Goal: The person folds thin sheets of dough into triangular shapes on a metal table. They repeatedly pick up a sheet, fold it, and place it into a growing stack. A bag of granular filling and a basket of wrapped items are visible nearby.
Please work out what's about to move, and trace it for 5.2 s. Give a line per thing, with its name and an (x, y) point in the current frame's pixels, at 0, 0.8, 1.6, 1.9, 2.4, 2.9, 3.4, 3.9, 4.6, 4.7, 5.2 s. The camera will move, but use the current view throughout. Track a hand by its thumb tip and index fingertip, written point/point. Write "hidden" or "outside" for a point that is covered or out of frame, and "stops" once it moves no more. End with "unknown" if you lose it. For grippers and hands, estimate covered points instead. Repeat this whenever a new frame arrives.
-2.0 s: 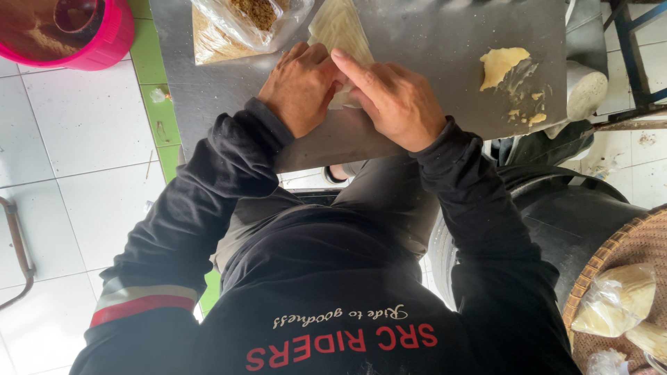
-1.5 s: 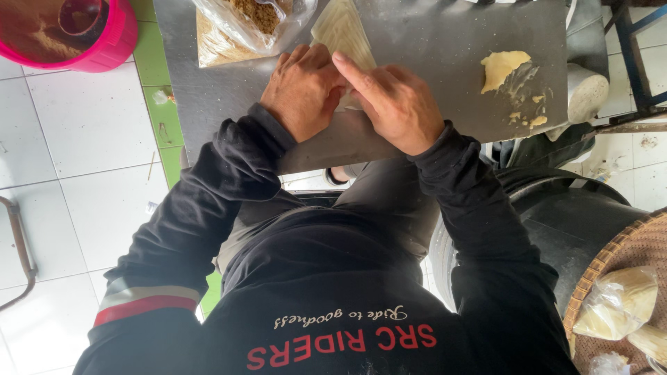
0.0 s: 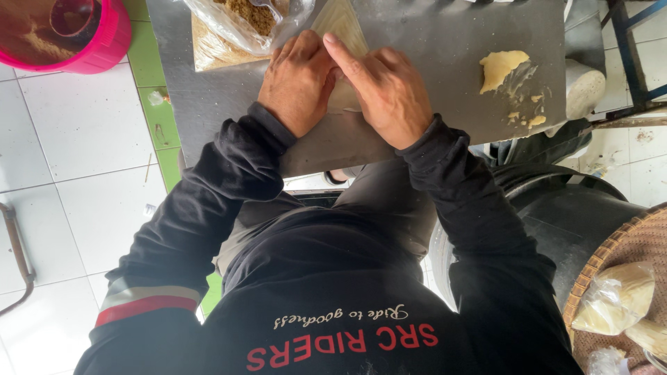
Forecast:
thin dough wrapper: (340, 40) (336, 29) (334, 38) (337, 31) (341, 18) hidden hidden hidden hidden hidden hidden
small plastic spoon: hidden hidden (261, 5) (261, 5) (261, 5) (261, 5) (266, 4) (281, 19) (276, 25) (275, 25) (292, 19)
left hand: (335, 73)/(338, 63) (331, 60)/(329, 48) (333, 127)/(327, 92) (333, 132)/(325, 90) (333, 135)/(322, 91) (330, 131)/(317, 98) (321, 122)/(305, 93) (322, 124)/(306, 94) (323, 126)/(307, 98) (323, 126)/(307, 97) (317, 121)/(306, 96)
right hand: (355, 74)/(332, 37) (354, 63)/(332, 23) (362, 73)/(332, 32) (372, 47)/(351, 1) (359, 22)/outside outside (269, 15)/(276, 9) (285, 6)/(281, 4) (277, 22)/(274, 17) (275, 23)/(274, 16) (295, 23)/(295, 16)

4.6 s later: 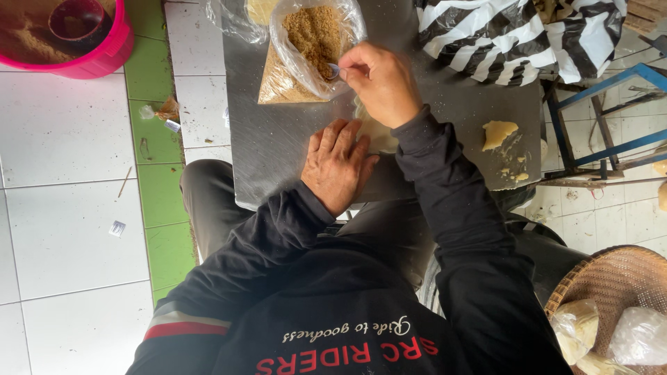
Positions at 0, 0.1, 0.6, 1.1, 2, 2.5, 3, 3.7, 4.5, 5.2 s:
small plastic spoon: (335, 70) (333, 70) (349, 67) (389, 129) (377, 129) (386, 128) (391, 122) (393, 127) (340, 66) (328, 62)
left hand: (374, 161)/(366, 136) (374, 161)/(365, 136) (370, 156)/(365, 134) (364, 157)/(366, 143) (359, 162)/(369, 146) (358, 161)/(368, 145) (367, 154)/(379, 143) (375, 162)/(382, 156) (366, 152)/(363, 147) (362, 151)/(357, 146)
right hand: (345, 70)/(344, 66) (343, 70)/(344, 65) (361, 73)/(364, 69) (406, 132)/(409, 127) (401, 138)/(396, 137) (409, 140)/(404, 137) (413, 138)/(409, 134) (415, 139)/(413, 134) (364, 73)/(370, 69) (416, 146)/(431, 126)

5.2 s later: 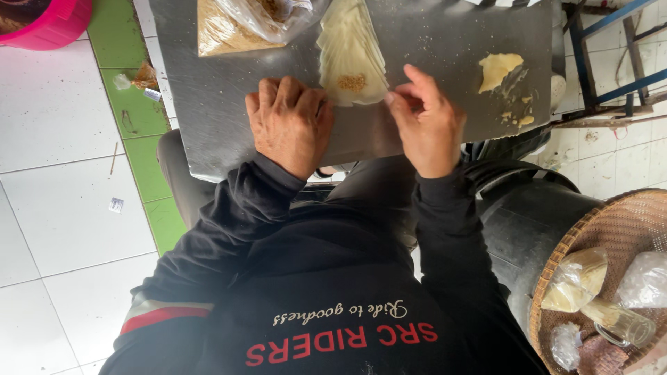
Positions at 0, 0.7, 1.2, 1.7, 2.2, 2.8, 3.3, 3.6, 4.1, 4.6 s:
thin dough wrapper: (352, 57) (357, 63) (358, 60) (360, 57) (361, 51) (363, 49) (364, 45) (363, 44) stops
left hand: (329, 104)/(322, 100) (334, 94)/(331, 89) (342, 108)/(348, 93) (339, 102)/(352, 89) (342, 90)/(350, 73) (347, 88)/(363, 61) (346, 95)/(367, 64) (350, 80)/(362, 67) (352, 71)/(364, 60) (346, 67)/(354, 56)
right hand: (392, 93)/(408, 66) (374, 99)/(398, 61) (364, 103)/(381, 62) (365, 108)/(372, 62) (369, 95)/(368, 44) (369, 110)/(375, 42) (374, 87)/(369, 37) (376, 76)/(369, 29) (373, 66)/(370, 13) (372, 85)/(378, 33)

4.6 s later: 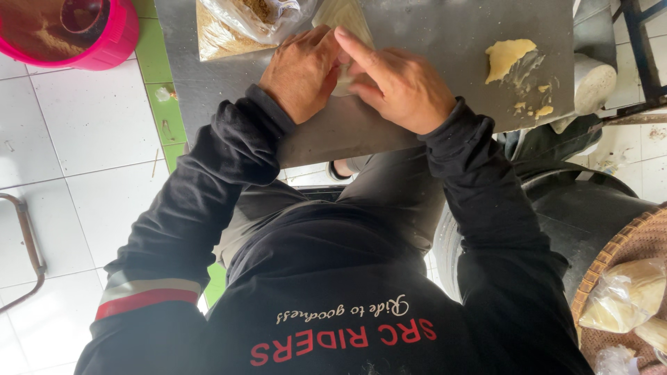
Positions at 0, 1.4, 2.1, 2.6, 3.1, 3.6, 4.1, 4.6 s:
thin dough wrapper: (342, 40) (342, 41) (346, 39) (344, 35) (346, 33) (345, 29) (343, 27) (336, 25)
left hand: (332, 68)/(338, 57) (339, 81)/(352, 66) (343, 64)/(340, 43) (339, 74)/(348, 54) (344, 71)/(346, 66) (339, 62)/(348, 52) (340, 60)/(346, 48) (337, 54)/(338, 46)
right hand: (356, 84)/(344, 30) (359, 72)/(352, 18) (355, 74)/(347, 33) (361, 74)/(353, 25) (358, 68)/(350, 23) (360, 60)/(342, 19) (358, 57)/(336, 15) (354, 56)/(339, 15)

